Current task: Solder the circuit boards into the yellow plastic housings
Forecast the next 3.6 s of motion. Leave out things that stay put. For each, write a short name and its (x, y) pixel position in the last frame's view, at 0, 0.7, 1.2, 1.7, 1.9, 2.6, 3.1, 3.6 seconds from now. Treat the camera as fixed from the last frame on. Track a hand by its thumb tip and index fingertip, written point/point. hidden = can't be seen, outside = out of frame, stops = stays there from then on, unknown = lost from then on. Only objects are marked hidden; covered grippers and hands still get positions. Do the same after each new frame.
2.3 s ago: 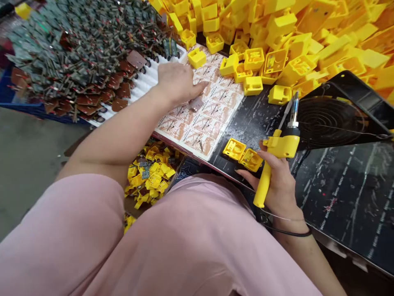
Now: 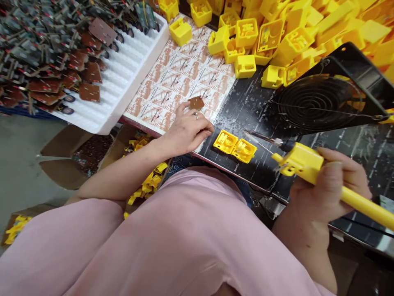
yellow soldering gun: (314, 169) (277, 182) (287, 183) (295, 180) (293, 182) (275, 188) (290, 178) (304, 169)
left hand: (209, 129)/(210, 134) (218, 131)/(216, 136) (220, 131)/(215, 136) (211, 127)/(211, 121) (214, 132)/(210, 138) (218, 135)/(208, 141) (216, 134)/(208, 140) (213, 125)/(210, 122)
right hand: (288, 169)/(319, 143) (249, 172)/(268, 179) (265, 173)/(279, 182) (271, 171)/(296, 159) (273, 173)/(299, 162) (252, 179)/(270, 189) unknown

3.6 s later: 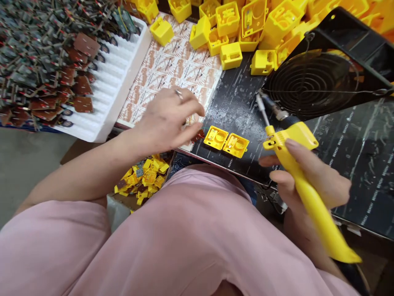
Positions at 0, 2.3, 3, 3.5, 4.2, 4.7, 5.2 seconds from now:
yellow soldering gun: (297, 160) (286, 162) (265, 152) (204, 120) (207, 125) (250, 139) (288, 176)
small brown and green circuit board: (198, 136) (193, 146) stops
left hand: (199, 122)/(198, 120) (193, 121)/(195, 123) (183, 124)/(187, 127) (181, 125)/(185, 128) (185, 128)/(192, 127) (196, 130)/(199, 133) (205, 128)/(204, 130)
right hand: (263, 167)/(272, 146) (278, 167)/(290, 133) (239, 152)/(240, 138) (192, 130)/(183, 117) (196, 131)/(188, 121) (219, 146)/(221, 132) (271, 171)/(292, 151)

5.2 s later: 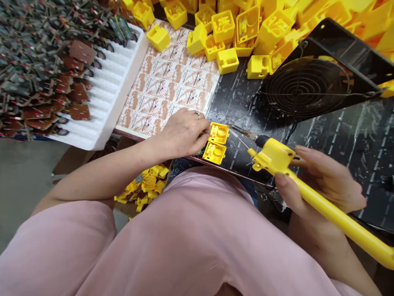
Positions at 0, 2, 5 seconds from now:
yellow soldering gun: (291, 176) (283, 170) hidden
left hand: (206, 131)/(204, 133) (207, 124)/(207, 125) (215, 119)/(219, 106)
right hand: (274, 171)/(293, 152) (265, 165)/(284, 150) unknown

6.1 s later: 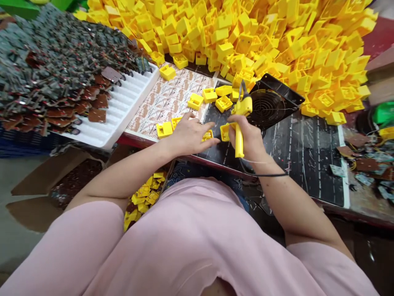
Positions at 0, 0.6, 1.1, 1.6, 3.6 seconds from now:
yellow soldering gun: (241, 119) (243, 137) (226, 134) (233, 135) (239, 135)
yellow plastic housing: (164, 129) (164, 129) (166, 130) (167, 130) (197, 143)
yellow plastic housing: (177, 123) (177, 123) (187, 126) hidden (212, 141)
yellow plastic housing: (207, 136) (213, 140) (226, 145) stops
yellow plastic housing: (227, 132) (229, 142) (222, 147) (219, 145) (230, 145)
left hand: (214, 137)/(210, 122) (209, 143)/(212, 126) (196, 128)/(188, 116) (177, 134)/(175, 115) unknown
right hand: (227, 128)/(223, 121) (226, 150)/(230, 138) (210, 154)/(211, 136) (216, 154)/(218, 138) (223, 143)/(226, 134)

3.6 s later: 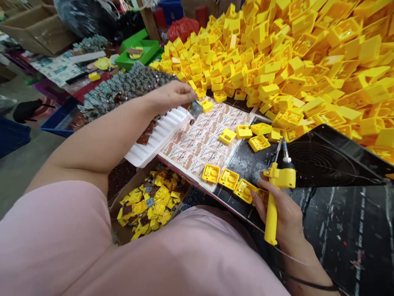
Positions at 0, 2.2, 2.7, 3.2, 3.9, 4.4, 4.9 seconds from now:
yellow soldering gun: (276, 187) (272, 237) (269, 237) (280, 231) (277, 224) (290, 222) (271, 228)
yellow plastic housing: (262, 196) (276, 205) stops
small brown and green circuit board: hidden hidden hidden hidden (201, 172) (210, 181) hidden
right hand: (253, 190)/(258, 181) (252, 226)/(262, 228) (251, 226)/(258, 233) (259, 219)/(272, 216) (265, 217)/(276, 207) (277, 214)/(299, 204) (250, 214)/(258, 220)

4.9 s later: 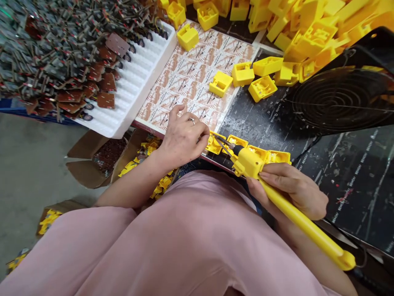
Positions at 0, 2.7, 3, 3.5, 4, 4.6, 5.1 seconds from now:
yellow soldering gun: (268, 184) (288, 163) (292, 165) (306, 166) (286, 157) (264, 148) (284, 173)
bunch of wired circuit boards: hidden hidden (193, 74) (202, 74) (205, 78) (199, 73) (199, 73)
small brown and green circuit board: hidden hidden (208, 113) (199, 112) (202, 125) (206, 140) (207, 146)
right hand: (246, 172)/(255, 178) (281, 149)/(283, 148) (285, 148)/(285, 148) (291, 159)/(302, 142) unknown

